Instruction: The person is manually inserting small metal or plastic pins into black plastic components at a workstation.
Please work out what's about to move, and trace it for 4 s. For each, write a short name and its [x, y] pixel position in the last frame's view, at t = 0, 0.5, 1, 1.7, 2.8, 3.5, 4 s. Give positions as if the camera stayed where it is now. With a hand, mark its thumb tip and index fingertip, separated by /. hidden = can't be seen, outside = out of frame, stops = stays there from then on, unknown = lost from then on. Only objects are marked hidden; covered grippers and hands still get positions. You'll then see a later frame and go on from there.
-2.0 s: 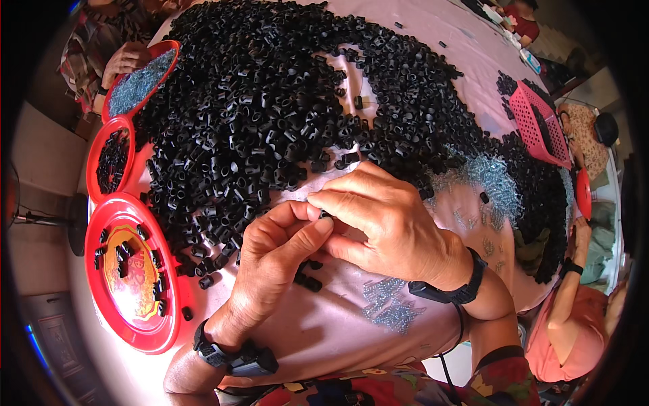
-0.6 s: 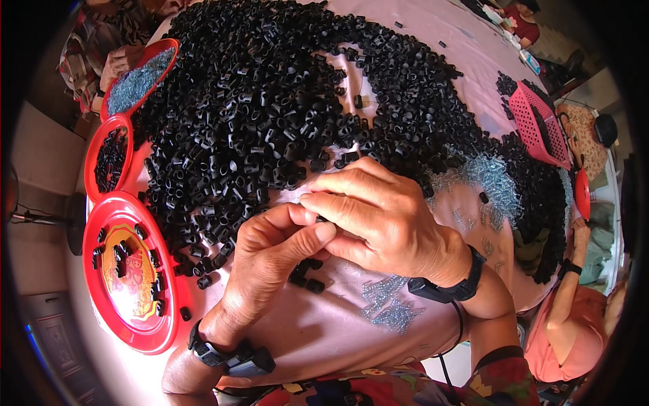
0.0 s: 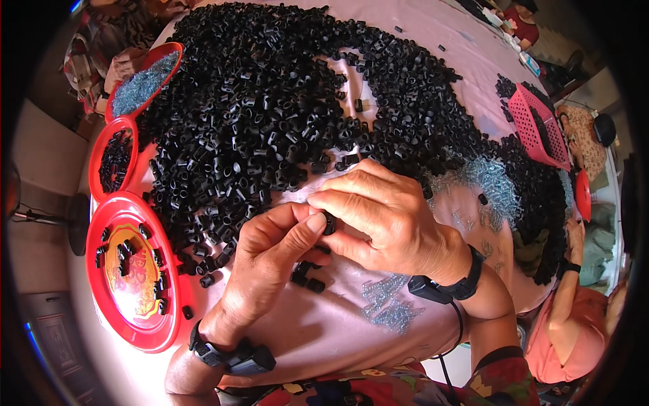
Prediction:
black plastic cap: [329, 223] [323, 227] [141, 219] hidden [148, 252] stops
black plastic cap: hidden hidden hidden hidden [314, 211] [314, 211] [317, 227]
left hand: [310, 214]/[327, 217] [305, 219]/[332, 220] [126, 229]/[146, 213] [179, 237]/[163, 193] [293, 242]/[303, 224] [309, 238]/[317, 213] [316, 239]/[315, 221]
right hand: [327, 230]/[317, 198] [327, 239]/[312, 203] [319, 287]/[307, 254] [351, 193]/[334, 175] [381, 254]/[390, 245] [376, 238]/[379, 231] [354, 220]/[348, 210]

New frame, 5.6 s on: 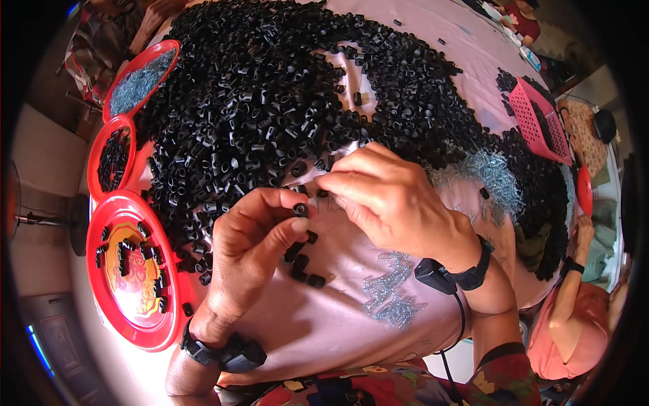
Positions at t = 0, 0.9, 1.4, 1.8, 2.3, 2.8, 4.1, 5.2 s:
black plastic cap: [301, 210] [311, 220] [310, 219] [311, 219] [316, 227] [317, 231] hidden [324, 230]
small black plastic insert: [322, 193] [316, 214] [316, 214] [316, 215] hidden hidden hidden hidden
left hand: [307, 221]/[306, 205] [311, 231]/[311, 213] [310, 228]/[308, 210] [310, 229]/[307, 212] [310, 238]/[309, 226] [308, 243]/[307, 231] [314, 229]/[318, 221] [313, 226]/[333, 245]
right hand: [343, 195]/[330, 184] [327, 218]/[311, 205] [332, 214]/[321, 202] [329, 216]/[325, 205] [332, 223]/[328, 218] [335, 229]/[331, 224] [327, 243]/[308, 207] [329, 239]/[313, 203]

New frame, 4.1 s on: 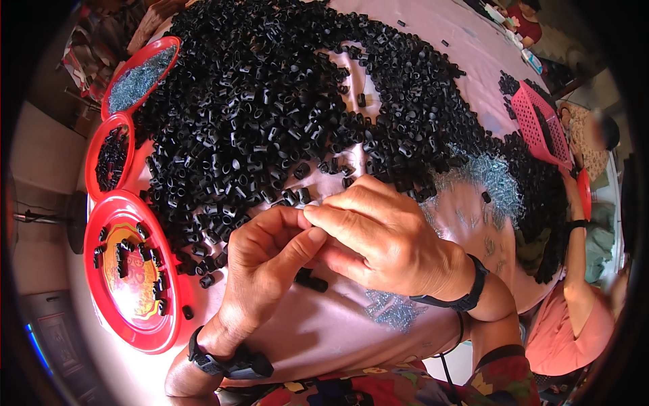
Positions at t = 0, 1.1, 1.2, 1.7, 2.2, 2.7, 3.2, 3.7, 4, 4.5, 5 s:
black plastic cap: hidden [328, 235] [326, 229] [320, 232] [329, 226] [291, 226] [116, 234] [121, 235] stops
black plastic cap: hidden hidden hidden hidden hidden hidden hidden [313, 218] [313, 218] [321, 225] [326, 229]
left hand: [317, 233]/[320, 224] [316, 230]/[335, 249] [313, 227]/[335, 243] [321, 235]/[325, 233] [288, 210]/[305, 216] [293, 233]/[303, 234] [111, 243]/[126, 241] [149, 255]/[138, 233] [304, 254]/[314, 226] [317, 239]/[321, 214] [319, 234]/[329, 216]
right hand: [330, 247]/[311, 212] [331, 243]/[316, 207] [328, 240]/[316, 203] [322, 246]/[308, 208] [324, 235]/[315, 200] [320, 255]/[312, 221] [326, 234]/[315, 219] [381, 192]/[392, 196] [384, 222]/[390, 220] [380, 249]/[392, 241] [340, 222]/[335, 212]

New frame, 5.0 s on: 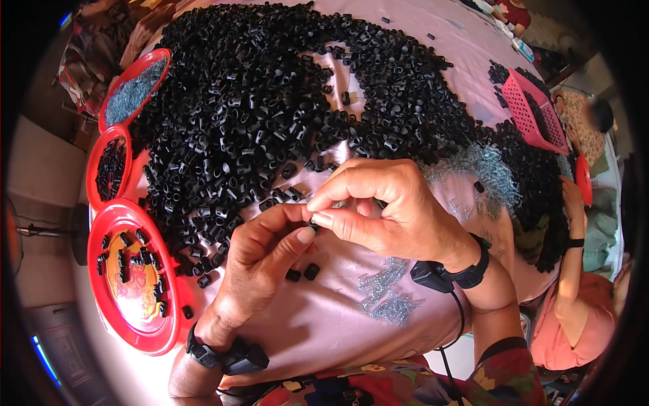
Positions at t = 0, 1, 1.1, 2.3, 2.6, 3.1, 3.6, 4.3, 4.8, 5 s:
black plastic cap: [313, 225] [306, 222] [306, 222] [308, 222] [310, 224] [309, 224] [308, 227] [310, 235] stops
small black plastic insert: hidden [333, 183] [333, 184] [314, 209] [313, 209] [313, 218] [313, 221] hidden hidden hidden
left hand: [307, 230]/[317, 213] [298, 224]/[314, 206] [298, 224]/[314, 207] [302, 225]/[309, 216] [302, 229]/[309, 217] [302, 230]/[309, 216] [304, 233]/[307, 217] [308, 244]/[307, 233] [304, 250]/[303, 239] [307, 250]/[305, 239]
right hand: [325, 217]/[319, 207] [351, 179]/[336, 164] [351, 181]/[336, 167] [323, 215]/[312, 201] [323, 215]/[312, 202] [326, 219]/[306, 206] [328, 221]/[312, 210] [328, 233]/[328, 226] [326, 235]/[322, 227] [326, 234]/[322, 228]

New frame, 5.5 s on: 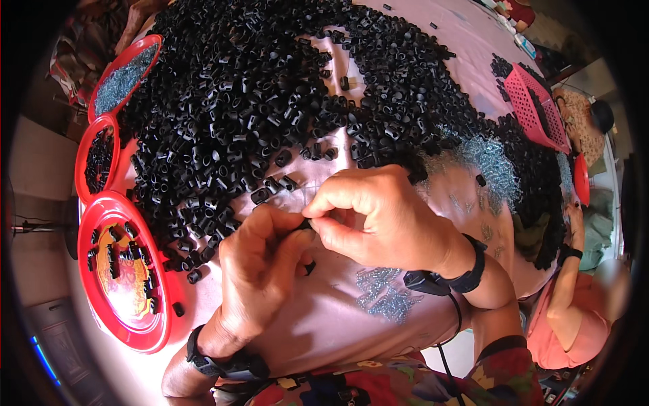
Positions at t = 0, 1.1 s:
left hand: [303, 232]/[301, 224] [297, 215]/[309, 216]
right hand: [322, 223]/[316, 215] [308, 238]/[293, 199]

